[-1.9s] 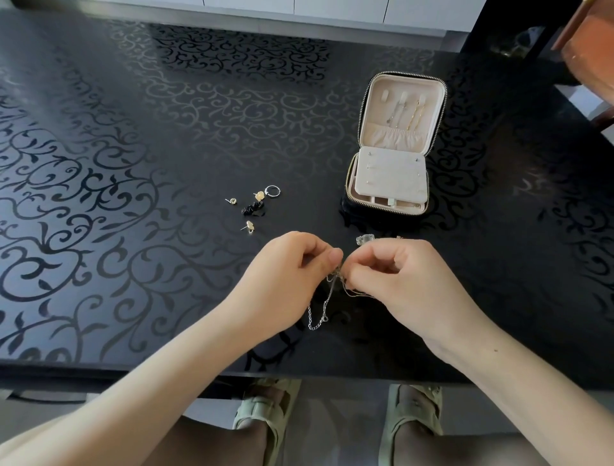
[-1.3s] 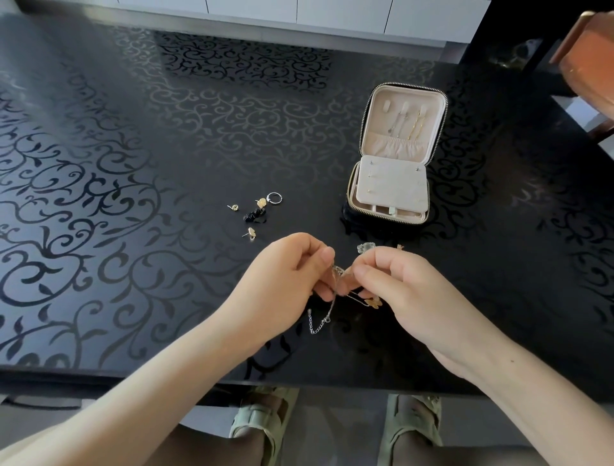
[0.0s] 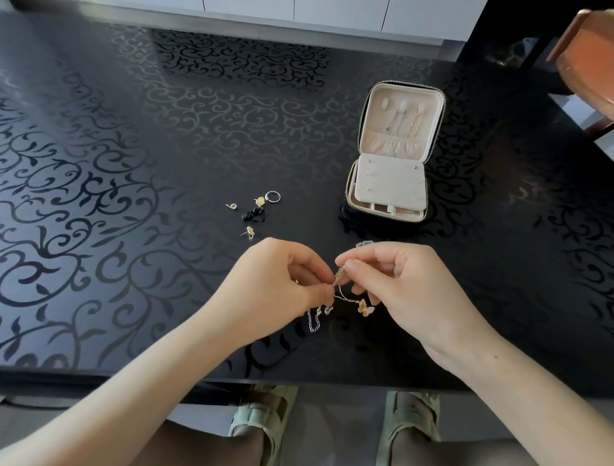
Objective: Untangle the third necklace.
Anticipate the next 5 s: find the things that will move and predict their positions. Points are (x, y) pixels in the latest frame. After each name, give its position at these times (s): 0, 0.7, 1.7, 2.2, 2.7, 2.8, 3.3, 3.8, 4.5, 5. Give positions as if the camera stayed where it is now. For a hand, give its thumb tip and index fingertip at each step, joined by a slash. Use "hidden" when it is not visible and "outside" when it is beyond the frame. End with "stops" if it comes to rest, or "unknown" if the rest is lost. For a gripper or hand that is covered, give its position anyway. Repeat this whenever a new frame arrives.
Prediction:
tangled gold and silver necklace chains with butterfly charm: (340, 288) (343, 286) (349, 279) (343, 273) (353, 274) (347, 278) (338, 285) (336, 288) (328, 283) (327, 279)
left hand: (339, 287)/(340, 285) (343, 269)/(342, 279) (353, 229)/(325, 261) (327, 200)/(317, 237) (320, 208)/(318, 240) (323, 210)/(314, 245) (328, 224)/(316, 253) (324, 229)/(306, 255) (316, 233)/(297, 250) (321, 235)/(305, 248)
right hand: (343, 263)/(330, 262) (343, 264)/(337, 248) (376, 256)/(359, 248) (367, 267)/(349, 249) (363, 269)/(351, 260) (356, 271)/(345, 266) (325, 282)/(330, 283) (332, 291)/(336, 295) (332, 284)/(335, 290) (339, 266)/(334, 270)

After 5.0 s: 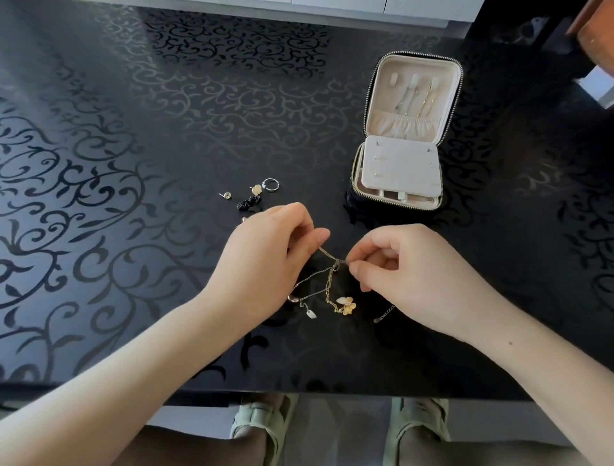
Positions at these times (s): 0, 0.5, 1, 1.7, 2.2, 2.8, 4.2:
left hand: (326, 226)/(308, 241) (306, 243)/(312, 246) (335, 293)/(339, 280) (309, 306)/(326, 287) (317, 312)/(334, 293) (322, 271)/(316, 283) (339, 258)/(335, 270)
right hand: (345, 261)/(340, 265) (355, 267)/(347, 264) (356, 249)/(351, 265) (333, 257)/(326, 266) (337, 260)/(339, 270) (326, 250)/(331, 263) (335, 247)/(339, 269)

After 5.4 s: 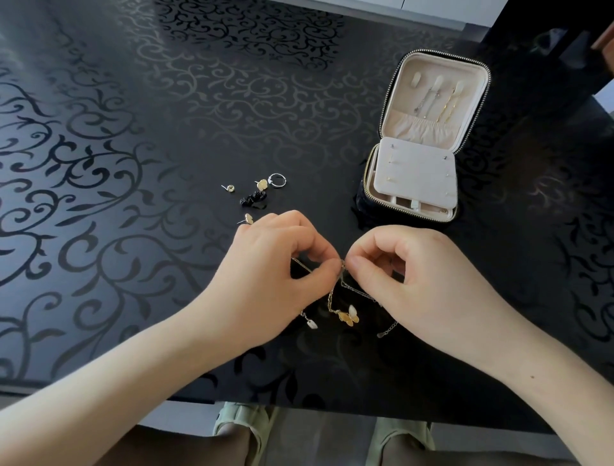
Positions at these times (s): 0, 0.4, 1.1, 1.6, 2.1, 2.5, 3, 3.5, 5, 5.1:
tangled gold and silver necklace chains with butterfly charm: (342, 279) (341, 306) (343, 277) (340, 285) (336, 283) (334, 284) (341, 282) (336, 282) (343, 293) (342, 293)
left hand: (350, 260)/(344, 273) (348, 268)/(337, 280) (337, 251)/(335, 266) (350, 263)/(349, 276) (341, 256)/(338, 271) (346, 253)/(343, 267) (342, 265)/(336, 282) (330, 265)/(334, 275) (333, 275)/(340, 251) (319, 271)/(338, 252)
right hand: (347, 262)/(335, 272) (342, 277)/(346, 287) (352, 267)/(345, 283) (341, 270)/(337, 285) (347, 281)/(338, 297) (332, 260)/(330, 281) (348, 268)/(339, 281) (336, 277)/(348, 283) (346, 284)/(341, 242) (349, 283)/(342, 244)

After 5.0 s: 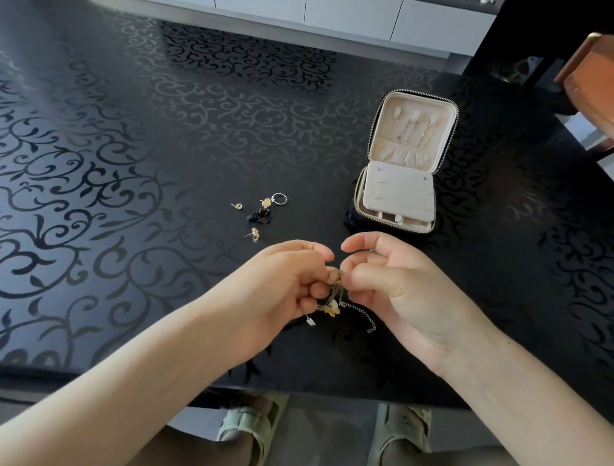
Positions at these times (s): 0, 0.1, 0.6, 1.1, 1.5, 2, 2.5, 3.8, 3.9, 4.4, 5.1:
tangled gold and silver necklace chains with butterfly charm: (337, 292) (336, 293) (339, 290) (337, 301) (335, 288) (347, 259) (348, 262) (362, 259) (360, 265) (335, 281) (339, 286)
left hand: (328, 277)/(333, 257) (316, 275)/(332, 258) (335, 290)/(331, 266) (326, 254)/(332, 252) (332, 240)/(336, 253) (320, 224)/(320, 253) (324, 223)/(324, 241) (319, 205)/(350, 256) (323, 209)/(350, 264) (329, 212)/(347, 272) (334, 209)/(336, 273)
right hand: (339, 285)/(334, 249) (341, 284)/(335, 252) (344, 282)/(336, 252) (337, 289)/(324, 274) (350, 283)/(338, 293) (377, 259)/(359, 272) (331, 284)/(332, 252) (384, 258)/(377, 273) (377, 263)/(370, 264) (336, 306)/(326, 273) (339, 304)/(343, 298)

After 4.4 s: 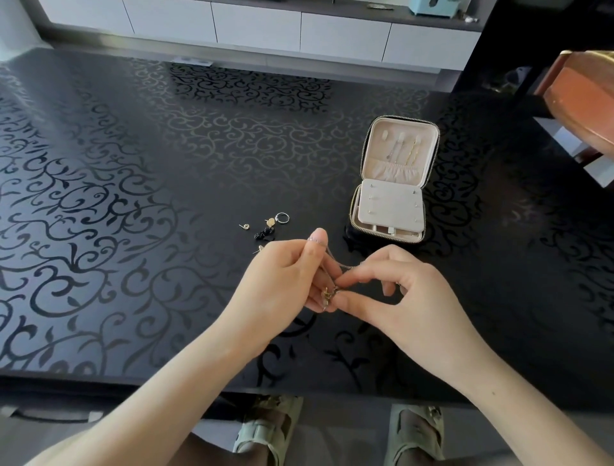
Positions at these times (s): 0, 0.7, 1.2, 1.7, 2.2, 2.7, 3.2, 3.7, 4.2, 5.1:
tangled gold and silver necklace chains with butterfly charm: (332, 288) (336, 293) (337, 294) (339, 292) (349, 294) (343, 305) (337, 319) (340, 311) (333, 312) (333, 299)
left hand: (324, 229)/(343, 280) (328, 226)/(333, 282) (333, 235)/(340, 295) (332, 242)/(346, 285) (328, 235)/(329, 295) (314, 264)/(322, 275) (316, 271)/(329, 277) (343, 314)/(345, 304) (328, 303)/(331, 310) (328, 291)/(334, 301)
right hand: (332, 308)/(324, 282) (336, 308)/(339, 303) (341, 302)/(333, 293) (333, 287)/(333, 297) (352, 300)/(347, 303) (348, 312)/(335, 309) (336, 317)/(328, 313) (340, 312)/(328, 314) (341, 314)/(331, 317) (323, 304)/(325, 305)

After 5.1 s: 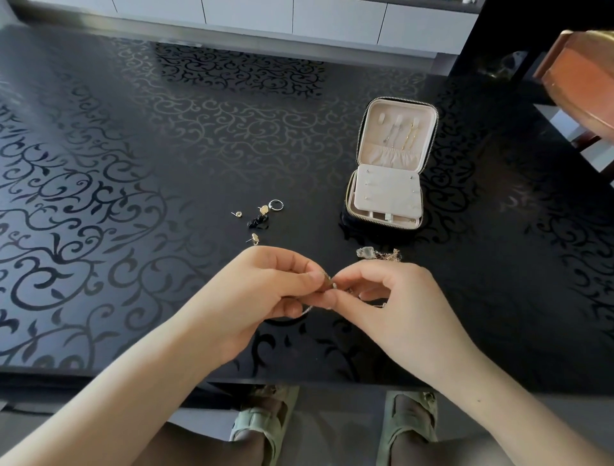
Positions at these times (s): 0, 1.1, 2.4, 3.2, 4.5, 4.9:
tangled gold and silver necklace chains with butterfly charm: (330, 287) (347, 288) (349, 293) (343, 304) (327, 297) (320, 299)
left hand: (324, 278)/(331, 289) (344, 273)/(347, 281) (343, 302)/(350, 302) (350, 289)/(355, 306) (337, 285)/(339, 291) (340, 287)/(344, 293)
right hand: (319, 292)/(321, 293) (356, 258)/(343, 261) (351, 271)/(331, 257) (344, 277)/(325, 274) (362, 254)/(358, 264) (347, 269)/(346, 268)

